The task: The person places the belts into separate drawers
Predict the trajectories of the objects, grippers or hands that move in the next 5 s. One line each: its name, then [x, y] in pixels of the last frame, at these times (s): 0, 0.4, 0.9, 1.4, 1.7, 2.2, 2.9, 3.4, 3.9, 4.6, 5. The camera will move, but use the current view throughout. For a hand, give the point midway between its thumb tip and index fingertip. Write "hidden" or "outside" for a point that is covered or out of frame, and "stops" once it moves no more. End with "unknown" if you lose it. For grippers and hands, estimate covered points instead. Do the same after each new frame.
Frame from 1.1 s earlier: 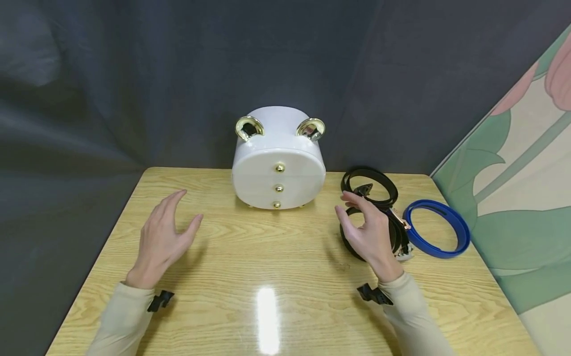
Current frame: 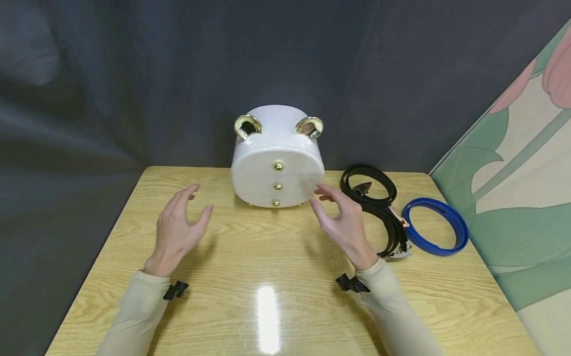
left hand: [211, 196] [216, 195] [221, 192] [225, 189] [225, 187] [229, 185] [240, 181] [243, 181] [243, 180] [241, 180] [235, 179]
right hand: [320, 193] [313, 191] [305, 187] [300, 182] [296, 182] [288, 176] [282, 170] [281, 167] [282, 168] [282, 173] [281, 178]

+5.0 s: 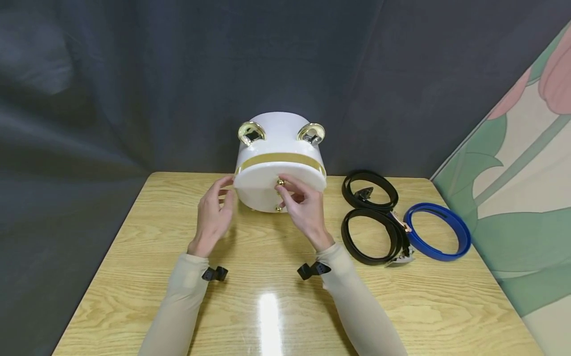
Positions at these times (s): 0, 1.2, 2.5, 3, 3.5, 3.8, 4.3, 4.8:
white top drawer with gold knob: [280, 176] [281, 182] [281, 188] stops
right hand: [284, 183] [284, 193] [284, 206] [285, 212] [285, 213] [288, 214] [296, 220] [308, 222]

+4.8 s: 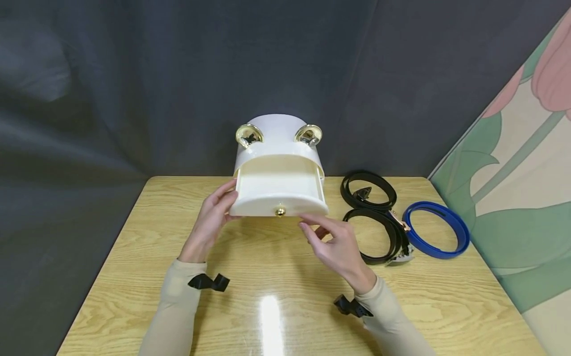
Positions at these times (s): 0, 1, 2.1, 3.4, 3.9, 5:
right hand: [307, 223] [338, 223] [391, 240] [401, 255] [392, 254] [378, 260]

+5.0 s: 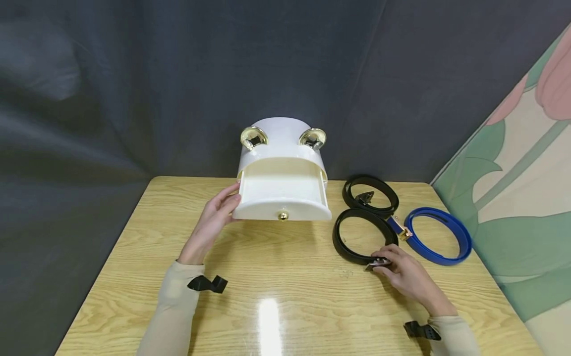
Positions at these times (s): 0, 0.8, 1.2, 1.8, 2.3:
coiled black belt with silver buckle: [366, 236] [370, 235] [373, 228] [373, 220] [371, 211]
right hand: [380, 264] [384, 260] [389, 255] [393, 247] [395, 243]

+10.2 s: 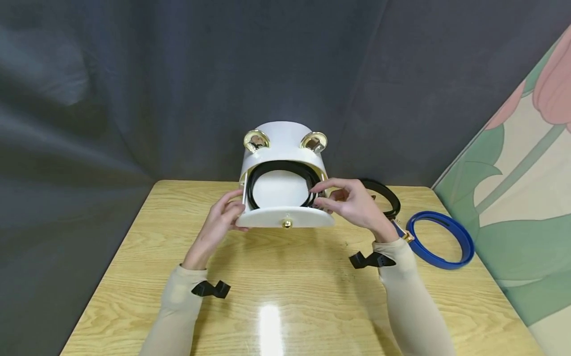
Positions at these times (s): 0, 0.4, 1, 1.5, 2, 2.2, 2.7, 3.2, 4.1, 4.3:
left hand: [250, 197] [249, 198] [250, 198] [249, 198] [249, 197] [249, 197] [243, 190] [247, 187] stops
right hand: [320, 197] [329, 204] [294, 232] [293, 229] [292, 228] [292, 227] [292, 222] [292, 218] [291, 210] [291, 208]

